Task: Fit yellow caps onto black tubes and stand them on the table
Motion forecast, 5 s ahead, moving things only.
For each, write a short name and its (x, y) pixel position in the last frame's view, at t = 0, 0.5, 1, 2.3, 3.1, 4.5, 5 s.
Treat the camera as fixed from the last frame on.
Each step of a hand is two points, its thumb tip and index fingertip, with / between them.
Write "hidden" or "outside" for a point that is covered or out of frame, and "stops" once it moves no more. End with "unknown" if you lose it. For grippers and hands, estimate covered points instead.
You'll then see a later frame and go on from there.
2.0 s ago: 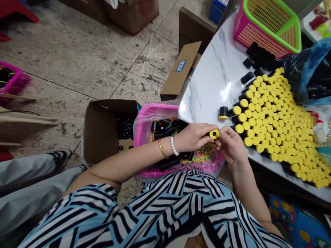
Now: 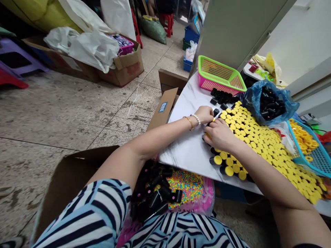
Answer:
black tube: (214, 101) (214, 101) (200, 106) hidden hidden hidden hidden
black tube: hidden hidden hidden hidden hidden (194, 195) (192, 187)
yellow cap: hidden hidden hidden (205, 190) (206, 194) (214, 199) (203, 197)
left hand: (212, 118)/(214, 116) (213, 98)/(215, 96) (201, 112)/(196, 108) (191, 204)/(195, 197) (191, 194)/(192, 192) (194, 203)/(200, 192) (191, 191)/(199, 182)
right hand: (205, 134)/(206, 133) (223, 156)/(219, 146) (255, 192)/(247, 179) (206, 189)/(203, 186) (207, 193)/(205, 191) (217, 194)/(213, 192) (203, 202)/(203, 189)

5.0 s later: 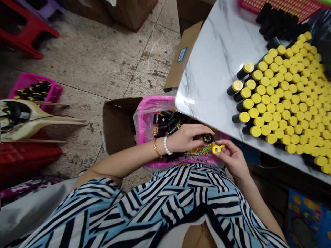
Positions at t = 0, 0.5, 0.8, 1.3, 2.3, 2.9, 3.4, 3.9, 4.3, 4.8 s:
black tube: (206, 138) (201, 110) (200, 112) (202, 114) (202, 113) (203, 115) (199, 108) stops
yellow cap: (217, 149) (209, 112) (206, 111) (206, 112) (207, 110) (207, 112) (203, 105) (203, 110) stops
left hand: (205, 141)/(215, 135) (202, 115)/(205, 105) (203, 115)/(205, 108) (204, 107)/(211, 109) (206, 115)/(210, 106) (207, 117)/(209, 105) (205, 113)/(206, 101) (209, 118)/(207, 106) (203, 115)/(204, 113) (201, 115)/(206, 106)
right hand: (216, 153)/(217, 143) (208, 114)/(213, 103) (204, 106)/(206, 100) (204, 105)/(206, 104) (202, 109)/(210, 105) (203, 105)/(208, 102) (214, 133)/(215, 122) (224, 119)/(217, 110) (204, 115)/(195, 102) (205, 113)/(203, 107)

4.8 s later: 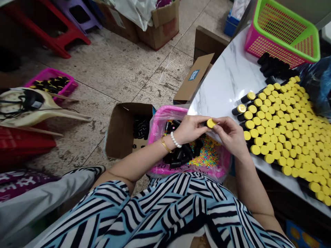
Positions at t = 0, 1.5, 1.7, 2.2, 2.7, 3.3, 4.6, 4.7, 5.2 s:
black tube: (205, 124) (236, 124) stops
yellow cap: (211, 123) (242, 122) stops
yellow cap: hidden hidden hidden (216, 150) (221, 158) (226, 165) (216, 120) stops
left hand: (209, 128)/(215, 121) (202, 147)/(207, 145) (201, 148)/(204, 148) (206, 152)/(208, 153) (206, 151)/(207, 149) (211, 156)/(209, 155) (211, 124)/(214, 117) (210, 124)/(213, 117) (214, 117)/(217, 119)
right hand: (214, 126)/(213, 121) (214, 152)/(211, 146) (215, 151)/(213, 146) (215, 151)/(217, 142) (222, 162)/(220, 156) (223, 168)/(224, 156) (215, 112)/(212, 113) (214, 112)/(211, 115) (213, 113)/(211, 111)

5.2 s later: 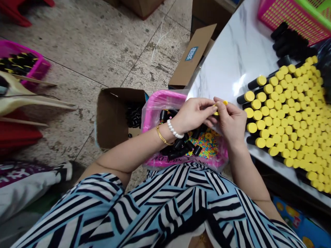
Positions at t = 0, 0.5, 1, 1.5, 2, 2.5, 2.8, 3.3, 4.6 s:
black tube: (208, 110) (206, 110) (207, 113) (206, 113) (237, 104) stops
yellow cap: (217, 111) (214, 110) (213, 110) (213, 110) (245, 102) stops
black tube: hidden hidden hidden hidden hidden hidden (202, 148) hidden (212, 115)
yellow cap: hidden hidden hidden hidden hidden hidden hidden (209, 136) (219, 138)
left hand: (219, 106)/(222, 109) (217, 119)/(218, 108) (214, 116)/(219, 106) (214, 115)/(215, 106) (239, 115)/(241, 105) (200, 139)/(196, 133) (206, 152)/(205, 141) (205, 153)/(203, 151) (215, 123)/(219, 116)
right hand: (217, 101)/(214, 98) (229, 96)/(214, 103) (220, 100)/(213, 99) (224, 113)/(230, 100) (213, 150)/(211, 143) (204, 152)/(199, 148) (215, 149)/(212, 144) (212, 138)/(210, 135) (220, 138)/(222, 128)

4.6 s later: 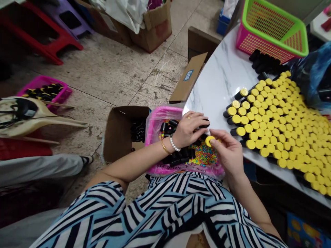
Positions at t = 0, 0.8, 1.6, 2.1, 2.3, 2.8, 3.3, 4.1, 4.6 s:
black tube: (204, 123) (200, 125) (202, 125) (204, 127) (203, 126) (203, 126) (202, 129) (213, 125) (212, 133)
yellow cap: (210, 141) (206, 124) (207, 123) (208, 125) (210, 125) (208, 124) (207, 125) (219, 124) (218, 132)
left hand: (207, 129)/(210, 123) (206, 128)/(201, 110) (205, 128)/(203, 120) (203, 121)/(204, 119) (204, 128)/(201, 122) (202, 129)/(204, 123) (204, 129)/(208, 121) (218, 126)/(221, 119) (215, 130)/(226, 126)
right hand: (211, 140)/(211, 131) (203, 118)/(205, 115) (203, 118)/(208, 121) (203, 119)/(207, 120) (203, 118)/(205, 118) (199, 125)/(203, 118) (200, 134)/(204, 116) (222, 134)/(226, 121) (224, 128)/(221, 127)

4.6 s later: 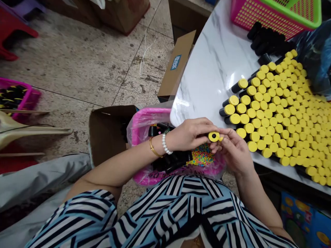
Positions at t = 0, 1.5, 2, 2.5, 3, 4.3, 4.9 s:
black tube: (208, 137) (221, 120) stops
yellow cap: (214, 136) (228, 119) stops
black tube: hidden hidden hidden (197, 153) (197, 159) (204, 156) (192, 139)
yellow cap: hidden hidden hidden hidden hidden (217, 173) (206, 151)
left hand: (211, 138)/(223, 133) (201, 153)/(202, 142) (201, 151)/(199, 149) (198, 158)/(202, 153) (196, 162)/(206, 156) (205, 162)/(212, 152) (195, 141)/(197, 133)
right hand: (221, 136)/(218, 132) (208, 157)/(207, 149) (209, 152)/(207, 147) (212, 143)/(209, 133) (213, 152)/(209, 140) (222, 170)/(212, 167) (209, 146)/(205, 144)

